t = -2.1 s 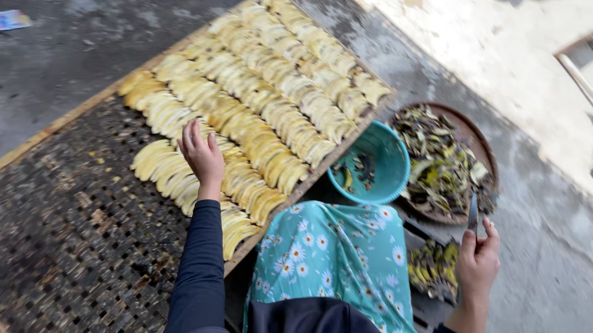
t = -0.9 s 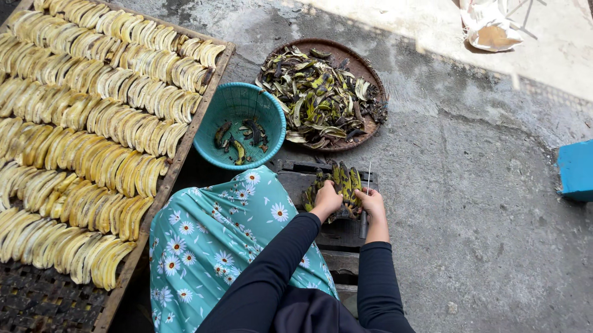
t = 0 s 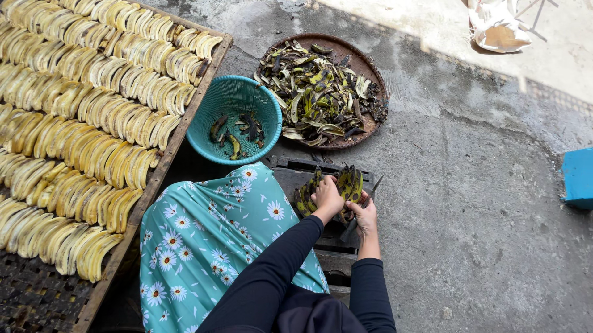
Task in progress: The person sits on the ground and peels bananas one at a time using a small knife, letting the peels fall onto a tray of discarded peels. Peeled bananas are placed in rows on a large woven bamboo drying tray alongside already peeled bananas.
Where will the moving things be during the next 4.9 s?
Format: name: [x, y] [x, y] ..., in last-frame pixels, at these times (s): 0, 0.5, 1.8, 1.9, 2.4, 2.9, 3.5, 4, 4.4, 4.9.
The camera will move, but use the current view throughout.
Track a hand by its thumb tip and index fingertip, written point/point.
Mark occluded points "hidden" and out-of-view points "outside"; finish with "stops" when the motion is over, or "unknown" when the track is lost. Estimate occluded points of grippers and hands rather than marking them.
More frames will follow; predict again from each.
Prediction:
small knife: [363, 207] [359, 204] [367, 183] [367, 181] [374, 176] [376, 176] [378, 175] [358, 210] [345, 202] [361, 162]
bunch of unpeeled bananas: [332, 194] [328, 193] [338, 174] [335, 173] [346, 178] [332, 189] stops
small dark-tipped banana: hidden hidden [321, 142] [295, 125] [259, 118] stops
banana: hidden hidden hidden hidden hidden [369, 176] [347, 160] [349, 164] [352, 166] [324, 125]
left hand: [343, 197]/[333, 177] [344, 201]/[339, 179] [336, 147]/[324, 143] [313, 114]/[310, 120] [343, 128]/[328, 112] [337, 143]/[335, 132] [354, 158]/[351, 154] [358, 169]/[351, 154] [358, 173]/[352, 158] [325, 132]/[320, 117]
right hand: [344, 197]/[352, 183] [342, 196]/[351, 182] [349, 173]/[356, 161] [349, 173]/[357, 161] [356, 181]/[368, 169] [360, 183]/[374, 177] [362, 171]/[374, 169] [358, 203]/[350, 201] [344, 193]/[339, 194] [367, 162]/[361, 141]

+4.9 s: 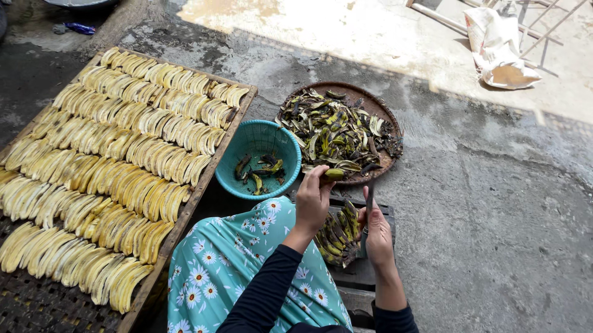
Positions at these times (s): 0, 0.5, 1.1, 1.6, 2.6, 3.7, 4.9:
small knife: [369, 211] [336, 188] [357, 203] [351, 138] [358, 114] hidden [328, 177]
banana: [329, 175] [328, 187] [261, 171] [263, 182] [303, 202] [288, 211] [265, 189]
left hand: [330, 181]/[325, 167] [323, 191]/[324, 176] [264, 172]/[258, 157] [273, 174]/[270, 167] [306, 208]/[314, 191] [303, 211]/[292, 173] [252, 167]/[261, 164]
right hand: [374, 211]/[368, 190] [339, 199]/[348, 179] [369, 188]/[351, 197] [337, 129]/[351, 129] [362, 118]/[363, 111] [320, 166]/[318, 164] [330, 175]/[326, 149]

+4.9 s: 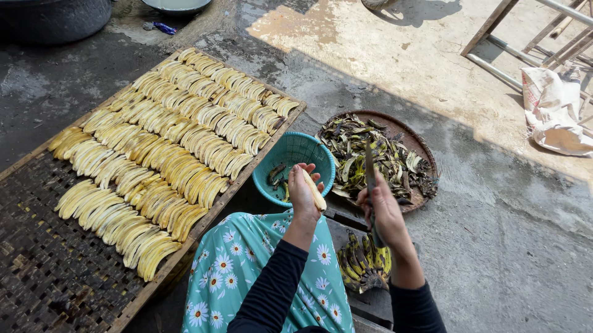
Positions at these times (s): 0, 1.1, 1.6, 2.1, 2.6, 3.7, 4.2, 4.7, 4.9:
small knife: [372, 190] [328, 222] [306, 204] [287, 188] [378, 199] [388, 251] [399, 248] [392, 255] [411, 255]
bunch of unpeeled bananas: [364, 265] [364, 265] [364, 265] [364, 265] [364, 265] [362, 268] [372, 267] stops
banana: [312, 189] [316, 192] [319, 207] [291, 207] [175, 206] [139, 225] stops
left hand: [295, 169]/[304, 167] [298, 169]/[311, 166] [300, 181]/[314, 180] [279, 187]/[293, 178] [180, 194]/[164, 190] [348, 186]/[347, 171] [373, 223]/[375, 210] [378, 245]/[388, 234] [385, 240]/[377, 237]
right hand: [377, 188]/[373, 164] [332, 231]/[328, 205] [322, 222]/[322, 195] [302, 214]/[303, 189] [373, 207]/[383, 202] [380, 268]/[392, 259] [399, 263]/[403, 253] [382, 270]/[394, 262] [388, 252]/[394, 249]

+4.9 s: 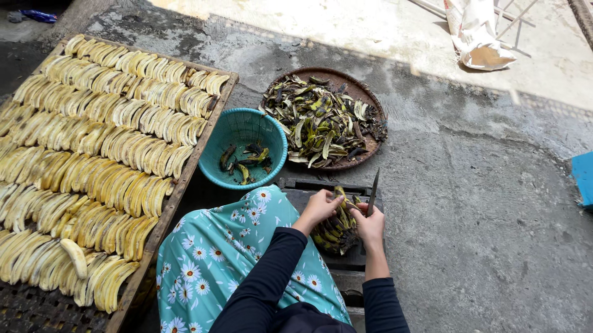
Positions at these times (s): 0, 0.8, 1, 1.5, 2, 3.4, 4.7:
small knife: [372, 202] [326, 185] [323, 185] [345, 160] [368, 136] hidden hidden
banana: [338, 196] [313, 178] [311, 178] [319, 175] [326, 180] [317, 168] [314, 170]
left hand: [345, 195]/[337, 194] [323, 170]/[325, 173] [323, 170]/[323, 172] [326, 174]/[330, 167] [329, 176]/[337, 167] [322, 163]/[325, 157] [309, 160]/[310, 155]
right hand: [350, 206]/[356, 201] [329, 193]/[337, 172] [327, 192]/[335, 172] [332, 178]/[328, 179] [349, 100]/[361, 99] [314, 156]/[318, 146] [309, 172]/[319, 156]

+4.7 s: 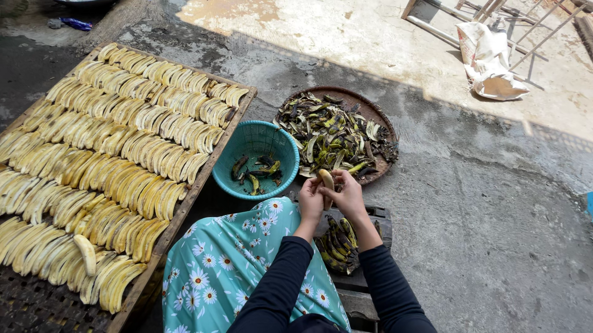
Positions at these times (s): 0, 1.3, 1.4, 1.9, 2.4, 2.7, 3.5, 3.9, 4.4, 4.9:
small knife: hidden [372, 180] [370, 180] [344, 198] [320, 221] [312, 219] hidden hidden [233, 177] [311, 185]
banana: [327, 187] [349, 194] [341, 192] [308, 187] [303, 189] [300, 190] [296, 212] [274, 212] [186, 202] [75, 232]
left hand: [323, 177]/[324, 172] [343, 175]/[357, 175] [331, 173]/[345, 169] [295, 163]/[300, 154] [282, 164]/[293, 163] [278, 162]/[292, 159] [275, 179]/[288, 180] [255, 181]/[274, 177] [201, 193]/[201, 184] [85, 234]/[69, 226]
right hand: [322, 189]/[332, 174] [355, 189]/[362, 178] [353, 187]/[372, 167] [325, 213]/[345, 184] [327, 227]/[326, 197] [322, 232]/[317, 205] [310, 221]/[305, 197] [282, 207]/[276, 184] [235, 185]/[236, 158] [310, 193]/[322, 177]

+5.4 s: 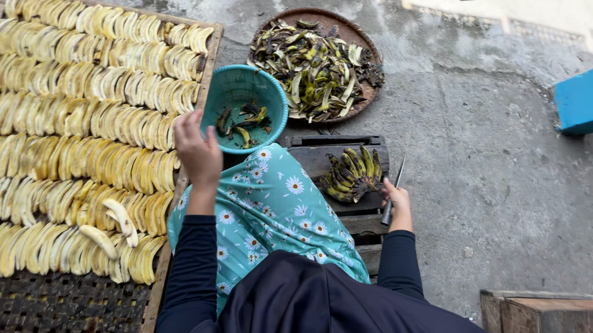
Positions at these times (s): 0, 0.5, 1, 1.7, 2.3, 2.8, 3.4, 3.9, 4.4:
small knife: [394, 191] [351, 156] [321, 145] [403, 204] [383, 169] [358, 122] [331, 119] [322, 135] [319, 87]
banana: hidden hidden hidden [376, 183] [357, 157] [350, 122] [313, 123] [254, 115] [232, 113]
left hand: [210, 127]/[199, 113] [306, 144]/[305, 132] [312, 141]/[312, 129] [350, 149]/[354, 138] [364, 173]/[356, 148] [349, 127]/[345, 111] [306, 130]/[316, 110] [260, 117]/[241, 98] [230, 107]/[228, 100]
right hand: [382, 172]/[383, 181] [350, 170]/[356, 160] [324, 145]/[324, 144] [390, 187]/[390, 184] [363, 152]/[367, 148] [364, 137]/[376, 108] [336, 130]/[327, 119] [331, 112]/[312, 127] [317, 81]/[311, 53]

